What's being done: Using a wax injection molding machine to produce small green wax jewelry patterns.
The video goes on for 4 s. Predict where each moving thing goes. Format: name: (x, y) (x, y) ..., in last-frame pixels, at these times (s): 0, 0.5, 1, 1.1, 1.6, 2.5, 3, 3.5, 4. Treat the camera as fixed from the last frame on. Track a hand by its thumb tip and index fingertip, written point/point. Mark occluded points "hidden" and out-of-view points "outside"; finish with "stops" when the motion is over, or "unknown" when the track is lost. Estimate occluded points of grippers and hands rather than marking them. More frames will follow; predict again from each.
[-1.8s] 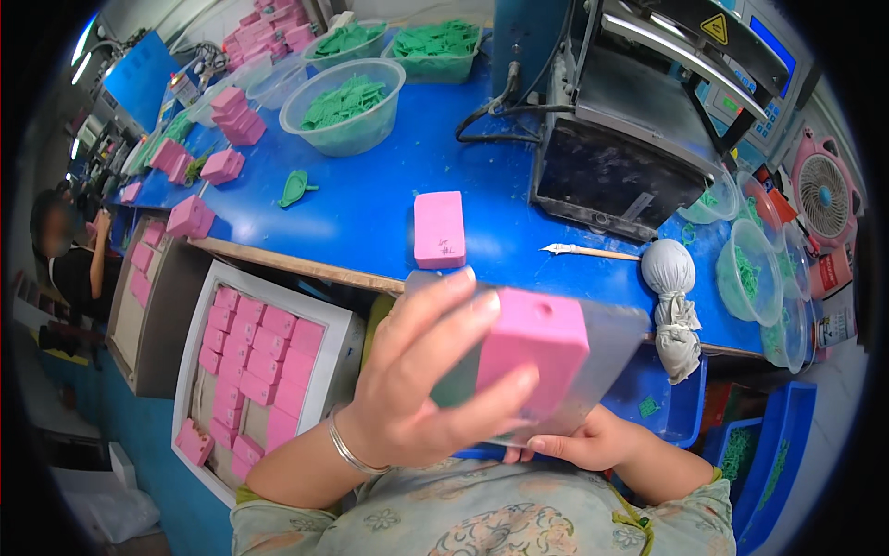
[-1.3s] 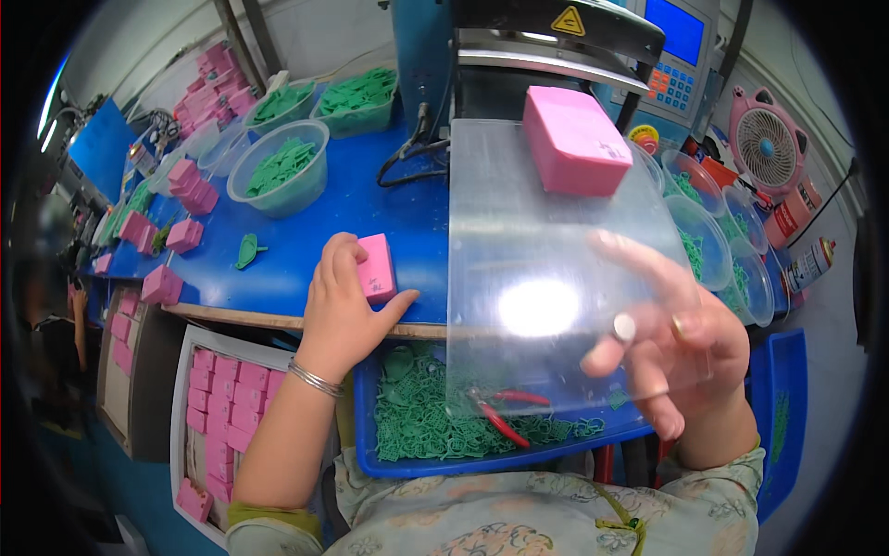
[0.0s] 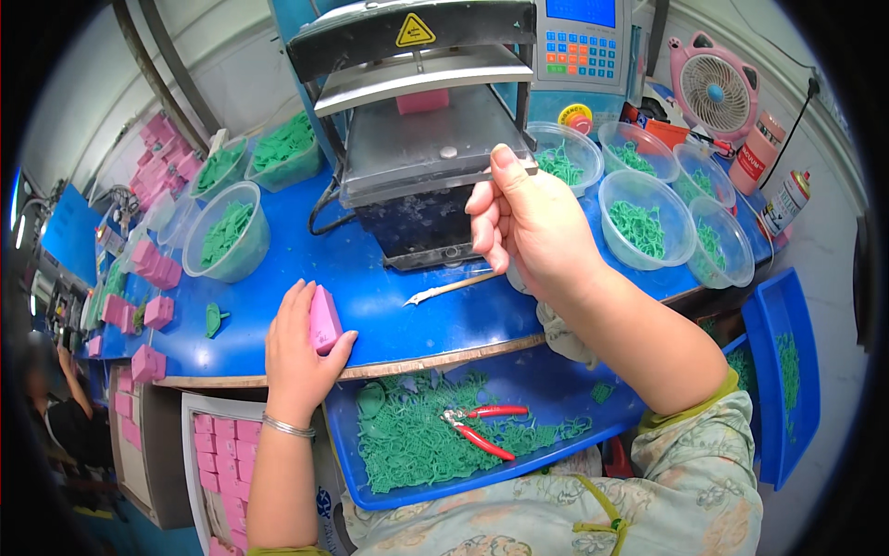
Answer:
pink rubber mold block: (322, 320) (323, 319) (328, 323) (328, 322) (256, 489) hidden hidden hidden hidden
pink rubber mold with yellow cavity: hidden hidden hidden hidden hidden hidden (361, 462) (409, 473) (400, 458)
left hand: (347, 336)/(306, 287) (343, 338)/(307, 283) (349, 340)/(311, 285) (355, 341)/(307, 290) (287, 489)/(238, 476) outside/(256, 539) (399, 485)/(354, 438) (455, 511)/(422, 467) (388, 452)/(395, 407)
right hand: (501, 146)/(474, 206) (502, 151)/(476, 211) (508, 148)/(483, 205) (510, 154)/(485, 210) (451, 452)/(454, 448) (445, 455)/(448, 452) (410, 503)/(392, 448) (426, 487)/(444, 469) (480, 386)/(465, 418)

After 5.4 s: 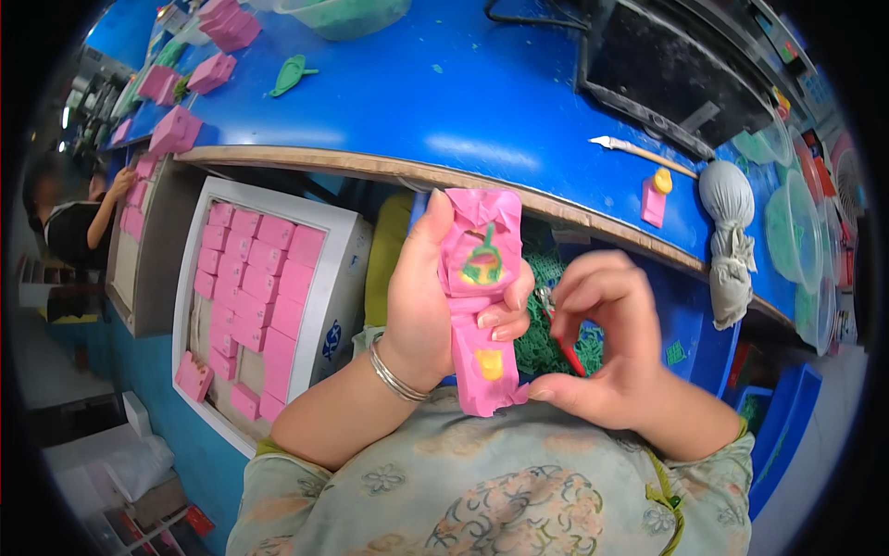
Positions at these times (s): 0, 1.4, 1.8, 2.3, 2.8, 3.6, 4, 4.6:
pink rubber mold with yellow cavity: (482, 295) (517, 293) (519, 272) (524, 287) (524, 284) (462, 114) (471, 112) (471, 112)
green wax ring pattern: (483, 259) (518, 297) (518, 291) (518, 283) (524, 284) (601, 175) (564, 218) (564, 257)
left hand: (426, 195)/(509, 253) (494, 223)/(519, 252) (559, 310)/(524, 225) (491, 216)/(522, 204) (501, 230)/(511, 195) (505, 158)/(427, 73) (568, 251)/(564, 222) (538, 263)/(550, 248)
right hand: (517, 385)/(564, 304) (531, 297)/(548, 292) (512, 322)/(533, 307) (542, 302)/(536, 273) (548, 297)/(547, 273) (642, 203)/(597, 156) (604, 251)/(584, 176) (589, 266)/(588, 251)

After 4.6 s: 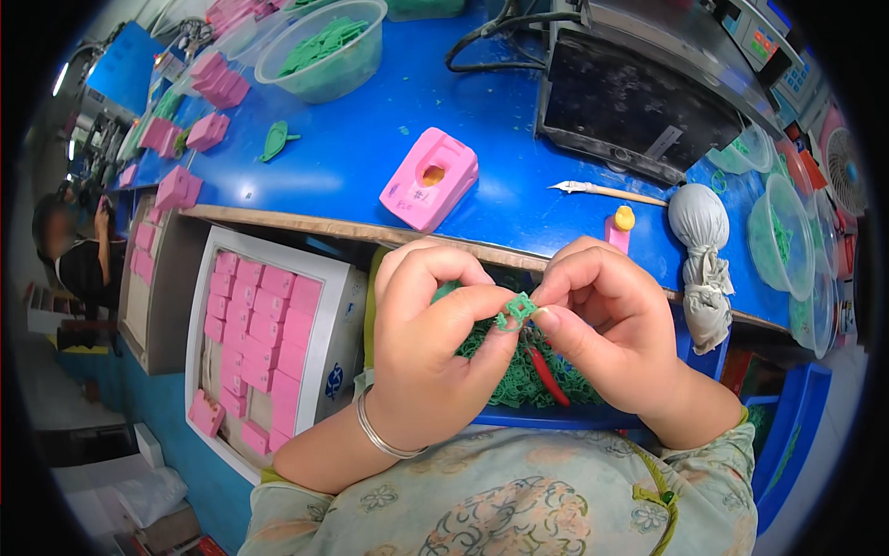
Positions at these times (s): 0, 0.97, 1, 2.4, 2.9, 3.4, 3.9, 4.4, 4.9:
green wax ring pattern: (517, 310) (522, 298) (524, 300) (529, 309) (532, 306) (529, 275) (526, 276) (546, 295) (464, 313)
red-handled cutting pliers: (546, 367) (546, 367) (546, 367) (546, 367) (546, 367) (546, 367) (546, 367) (546, 367) (529, 334)
left hand: (498, 315)/(502, 303) (496, 316)/(498, 293) (496, 318)/(499, 296) (505, 333)/(520, 313) (502, 326)/(513, 307) (464, 290)/(485, 272) (507, 328)/(511, 314) (516, 335)/(510, 326) (480, 332)/(471, 308)
right hand: (538, 318)/(537, 304) (538, 309)/(532, 295) (536, 308)/(530, 294) (538, 305)/(532, 288) (535, 304)/(532, 290) (553, 277)/(545, 287) (543, 288)/(533, 289) (526, 321)/(534, 307) (527, 370)/(541, 357)

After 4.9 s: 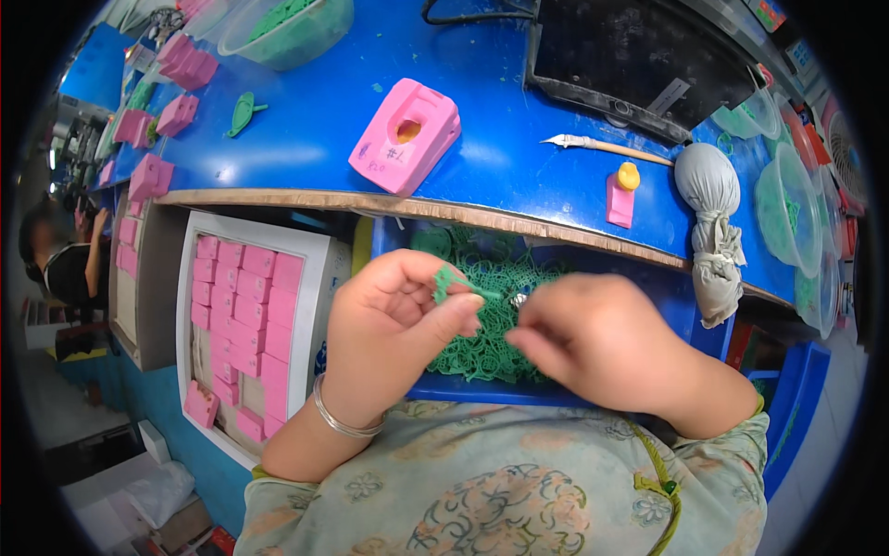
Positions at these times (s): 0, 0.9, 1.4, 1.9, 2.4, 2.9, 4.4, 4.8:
pink rubber mold with yellow cavity: (406, 136) (406, 136) (406, 136) (406, 136) (406, 136) (406, 136) (487, 306) (414, 322)
green wax ring pattern: (456, 285) (455, 277) (459, 265) (459, 267) (473, 300) (519, 298) hidden hidden
red-handled cutting pliers: (528, 306) (543, 313) (542, 319) (531, 329) (541, 326) (537, 339) stops
left hand: (474, 307)/(463, 280) (469, 296)/(453, 273) (463, 274)/(461, 268) (472, 282)/(455, 262) (487, 293)/(472, 288) (522, 323)/(515, 277) (487, 351)/(476, 255) (350, 256)/(425, 262)
right hand: (526, 347)/(542, 332) (558, 326)/(558, 355) (548, 341)/(545, 352) (551, 333)/(525, 365) (544, 338)/(545, 368) (543, 327)/(549, 308) (594, 278)/(587, 220) (685, 247)/(734, 178)

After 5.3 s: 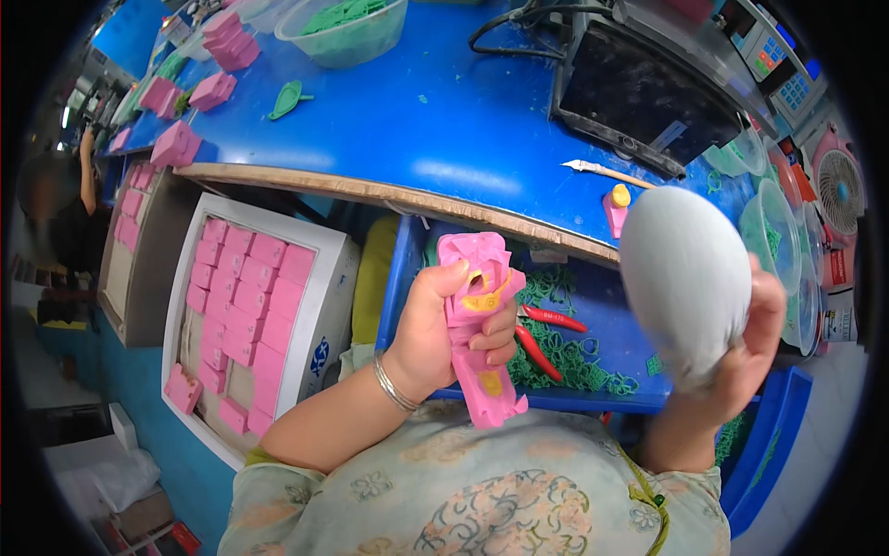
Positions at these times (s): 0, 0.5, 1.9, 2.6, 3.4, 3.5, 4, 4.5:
pink rubber mold with yellow cavity: (481, 322) (498, 296) (505, 329) (505, 328) (542, 327) (539, 331) (511, 337) (516, 329)
pink and yellow mold core insert: (618, 208) (618, 208) (614, 208) (532, 309) (536, 331) (531, 338) (510, 323) (519, 315)
grey cloth powder pouch: (686, 289) (525, 345) (688, 231) stops
left hand: (458, 258)/(508, 295) (461, 224)/(518, 242) (503, 341)/(519, 285) (481, 318)/(514, 283) (530, 344)/(518, 316) (528, 336)/(512, 311) (520, 302)/(513, 283) (516, 305)/(513, 281)
right hand: (726, 354)/(735, 287) (531, 372)/(555, 329) (616, 237)/(642, 207) (562, 331)/(555, 303) (526, 302)/(551, 295) (523, 315)/(546, 297) (499, 356)/(498, 328) (503, 346)/(494, 322)

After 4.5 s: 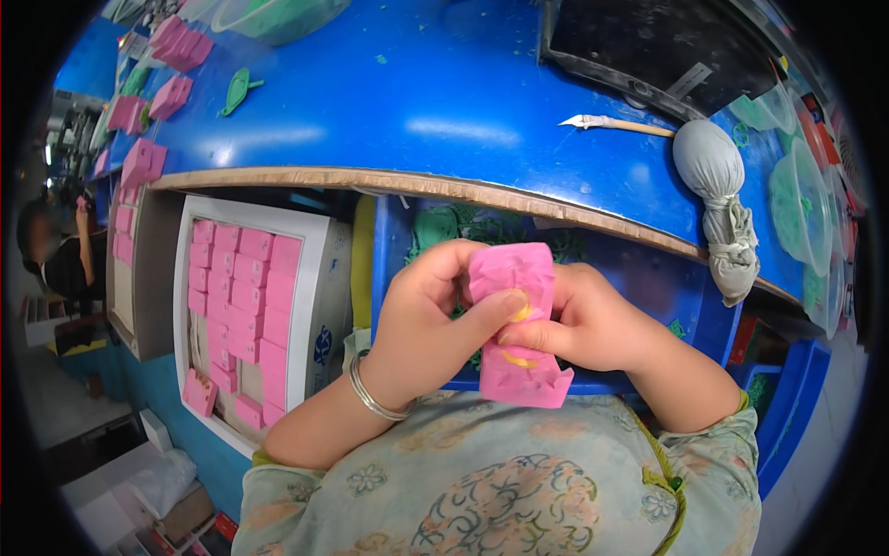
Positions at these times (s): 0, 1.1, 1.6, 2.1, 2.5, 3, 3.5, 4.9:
pink rubber mold with yellow cavity: (517, 325) (508, 280) (502, 286) (517, 311) (565, 364) (540, 371) (376, 318) (517, 299)
clear acrylic plate: outside outside outside outside outside outside outside (496, 329)
left hand: (515, 297)/(512, 266) (490, 305)/(501, 215) (515, 315)/(507, 244) (529, 367)/(518, 260) (534, 381)/(599, 312) (515, 373)/(564, 363) (428, 412)/(405, 247) (484, 364)/(502, 355)
right hand: (503, 342)/(493, 311) (538, 308)/(551, 246) (524, 313)/(547, 265) (548, 313)/(520, 280) (571, 218)/(527, 302) (539, 421)/(513, 310) (769, 51)/(662, 40) (525, 429)/(483, 351)

